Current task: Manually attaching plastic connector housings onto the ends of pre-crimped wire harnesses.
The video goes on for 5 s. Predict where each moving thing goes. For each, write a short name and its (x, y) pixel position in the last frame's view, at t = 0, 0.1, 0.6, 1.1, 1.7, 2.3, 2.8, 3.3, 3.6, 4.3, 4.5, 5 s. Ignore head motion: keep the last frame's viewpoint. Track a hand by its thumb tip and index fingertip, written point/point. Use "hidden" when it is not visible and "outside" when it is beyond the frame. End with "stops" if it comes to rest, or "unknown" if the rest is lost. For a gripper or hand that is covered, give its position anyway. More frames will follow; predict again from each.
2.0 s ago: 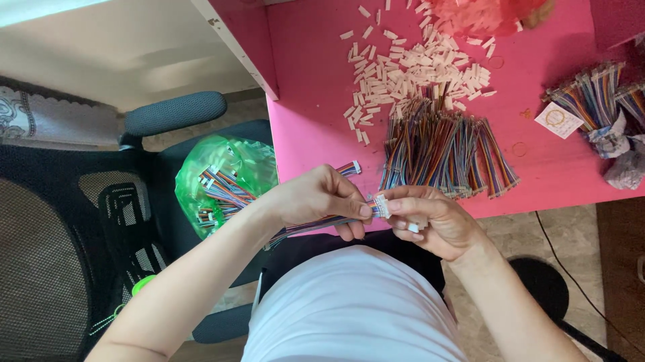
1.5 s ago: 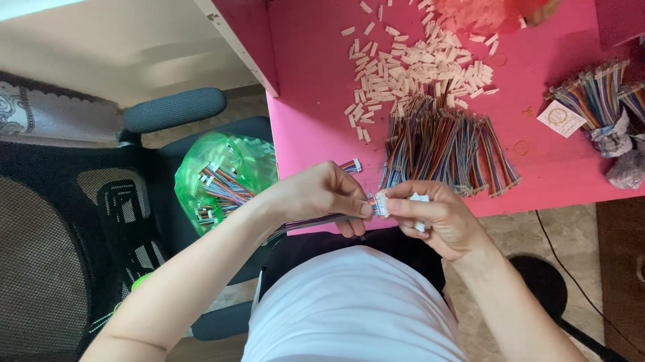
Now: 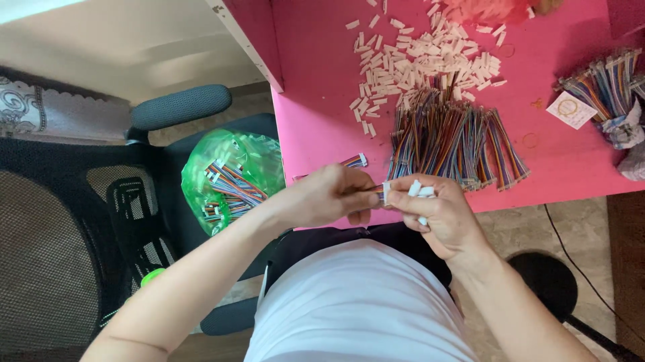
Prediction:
multicolored ribbon wire harness: (338, 201) (343, 194) (349, 187) (361, 167) stops
multicolored ribbon wire harness: hidden hidden hidden hidden (453, 147) (387, 143) (365, 204) (361, 205) (361, 202) (359, 197) (357, 197) (344, 214)
handful of white connector housings: (422, 197) (416, 194) (417, 190) (518, 203) (466, 213) (431, 205) (442, 199) (438, 192) (441, 192) (433, 190) (434, 190) (421, 195)
left hand: (380, 199)/(369, 210) (375, 200)/(362, 210) (370, 192)/(358, 199) (429, 191)/(432, 160) (444, 186)/(443, 177) (383, 124)/(396, 132) (405, 174)/(410, 181) (401, 175)/(403, 183) (400, 175)/(403, 180) (393, 160)/(402, 168) (390, 160)/(398, 168) (388, 195)/(391, 205)
right hand: (394, 194)/(391, 190) (393, 196)/(389, 191) (391, 187)/(389, 184) (530, 164)/(512, 167) (461, 179)/(453, 187) (403, 198)/(409, 213) (424, 148)/(401, 163) (431, 143)/(431, 185) (435, 143)/(432, 182) (425, 143)/(414, 168) (431, 146)/(411, 164) (409, 181)/(385, 163)

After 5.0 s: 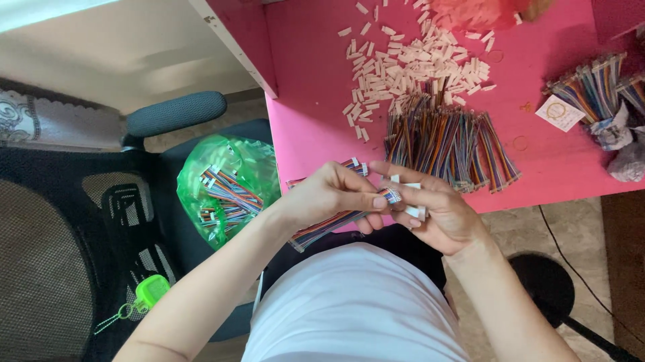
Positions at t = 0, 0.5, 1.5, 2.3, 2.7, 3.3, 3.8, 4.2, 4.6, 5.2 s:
handful of white connector housings: (414, 201) (418, 215) (425, 217) (428, 210) (425, 213) (428, 214) stops
left hand: (381, 201)/(384, 211) (383, 216)/(387, 224) (375, 213)/(372, 224) (375, 212)/(370, 222) (376, 215)/(373, 224) (375, 214)/(374, 225) (377, 213)/(373, 226) (376, 213)/(374, 223) (377, 212)/(373, 222) (380, 216)/(373, 228)
right hand: (402, 188)/(378, 170) (399, 203)/(386, 201) (407, 206)/(390, 198) stops

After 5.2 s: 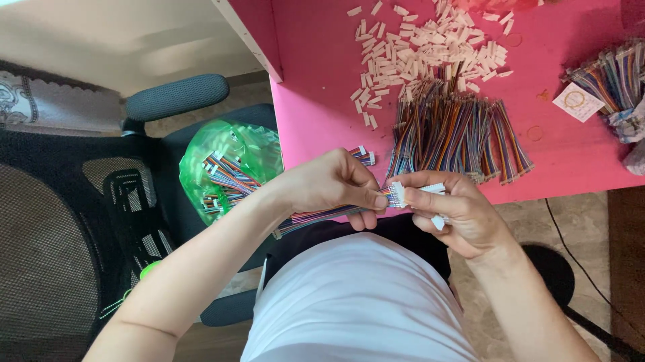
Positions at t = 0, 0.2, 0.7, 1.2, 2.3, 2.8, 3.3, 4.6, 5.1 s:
multicolored ribbon wire harness: (331, 212) (329, 210) (333, 209) (351, 194) (369, 154) stops
multicolored ribbon wire harness: hidden hidden hidden hidden hidden (444, 136) (452, 125) (385, 198) (376, 194)
handful of white connector housings: (436, 201) (432, 198) (422, 197) (421, 192) (514, 192) (497, 208) (456, 214) (465, 191) (452, 189)
left hand: (384, 203)/(376, 216) (382, 200)/(374, 210) (381, 197)/(375, 208) (383, 192)/(373, 202) (365, 153)/(368, 128) (432, 179)/(428, 167) (426, 177)/(431, 160) (420, 169)/(427, 174) (416, 164)/(425, 169)
right hand: (410, 194)/(398, 188) (402, 192)/(396, 184) (395, 192)/(392, 188) (393, 189)/(391, 184) (532, 151)/(509, 165) (497, 172)/(478, 180) (441, 178)/(440, 188) (456, 136)/(449, 166) (442, 135)/(417, 148)

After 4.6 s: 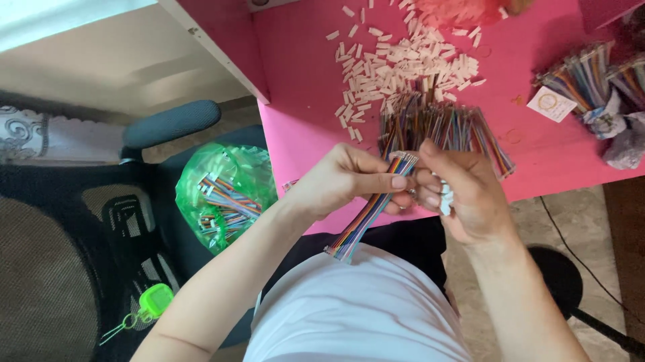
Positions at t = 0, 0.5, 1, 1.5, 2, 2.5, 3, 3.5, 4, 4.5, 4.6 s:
multicolored ribbon wire harness: (371, 209) (363, 206) (355, 213) (344, 218) (332, 226) (331, 223) (329, 217) (329, 222) (332, 218) (340, 197) (341, 196)
handful of white connector housings: (445, 198) (435, 197) (428, 204) (434, 213) (436, 217) (439, 223) (438, 210) (424, 202) (415, 208) (422, 201) (420, 203)
left hand: (401, 180)/(409, 184) (397, 175)/(407, 179) (395, 179)/(403, 185) (385, 196)/(390, 203) (379, 215)/(381, 222) (380, 216)/(378, 225) (376, 211)/(376, 220) (379, 213)/(372, 222) (370, 210)/(363, 221) (377, 198)/(364, 201) (377, 194)/(365, 195)
right hand: (433, 147)/(429, 175) (420, 146)/(399, 159) (410, 158)/(394, 166) (415, 184)/(390, 167) (408, 200)/(395, 196) (411, 203)/(400, 196) (407, 206)/(397, 199) (392, 203)/(390, 196) (385, 207)/(381, 200) (395, 192)/(391, 187) (395, 190)/(392, 187)

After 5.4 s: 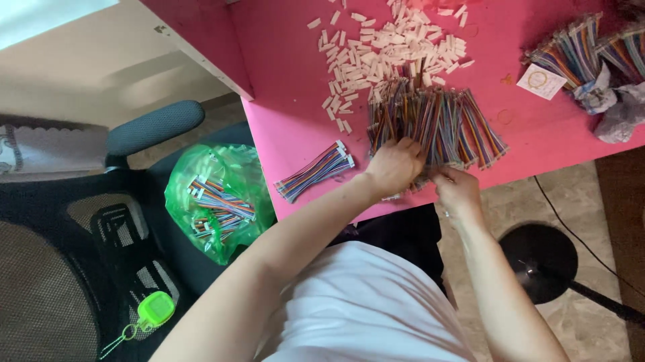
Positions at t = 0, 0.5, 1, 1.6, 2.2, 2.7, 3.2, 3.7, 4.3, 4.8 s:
multicolored ribbon wire harness: (427, 136) (408, 117) (397, 108) (354, 149) (354, 203) (356, 208) (347, 202) (339, 213) (333, 211) (319, 214)
handful of white connector housings: (427, 202) (439, 206) (427, 198) (409, 206) (425, 198) (421, 199) (412, 203) (413, 200) (419, 211) (427, 219)
left hand: (414, 169)/(414, 164) (407, 171)/(417, 166) (388, 169)/(406, 168) (338, 95)/(360, 98) (377, 170)/(390, 172) (385, 179)/(393, 183) (380, 162)/(391, 170) (373, 192)/(383, 195) (367, 189)/(376, 191) (364, 206)/(363, 213)
right hand: (433, 171)/(431, 174) (417, 171)/(419, 183) (399, 172)/(399, 182) (375, 204)/(378, 215) (414, 142)/(410, 171) (405, 140)/(388, 155) (403, 139)/(381, 148) (394, 171)/(379, 164) (393, 188)/(380, 179) (397, 193)/(385, 186)

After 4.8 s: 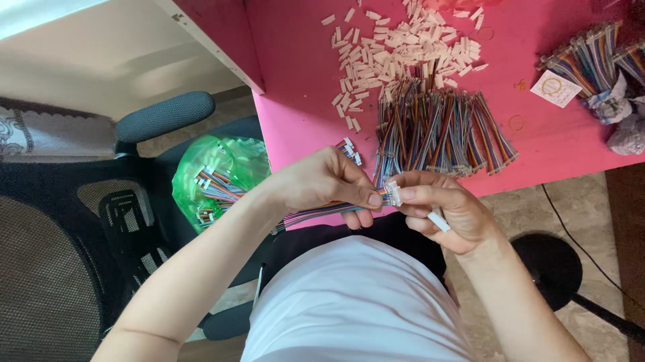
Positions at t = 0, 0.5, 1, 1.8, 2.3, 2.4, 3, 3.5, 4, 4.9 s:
multicolored ribbon wire harness: (331, 209) (330, 209) (329, 206) (330, 205) (328, 205) (328, 204) (335, 193) (335, 188) stops
handful of white connector housings: (437, 219) (437, 218) (435, 200) (437, 195) (428, 195) (428, 196) (420, 192) (416, 193) (427, 202) (428, 198)
left hand: (377, 202)/(375, 210) (375, 200)/(373, 208) (376, 198)/(368, 208) (380, 197)/(372, 207) (379, 194)/(373, 204) (377, 195)/(372, 205) (375, 190)/(367, 202) (376, 191)/(362, 198) (373, 190)/(372, 179) (373, 187)/(370, 176)
right hand: (409, 193)/(397, 185) (408, 193)/(397, 184) (403, 194)/(394, 187) (404, 191)/(398, 186) (398, 192)/(395, 186) (398, 195)/(393, 186) (391, 190)/(388, 182) (391, 183)/(388, 177) (399, 180)/(395, 178) (400, 185)/(396, 179)

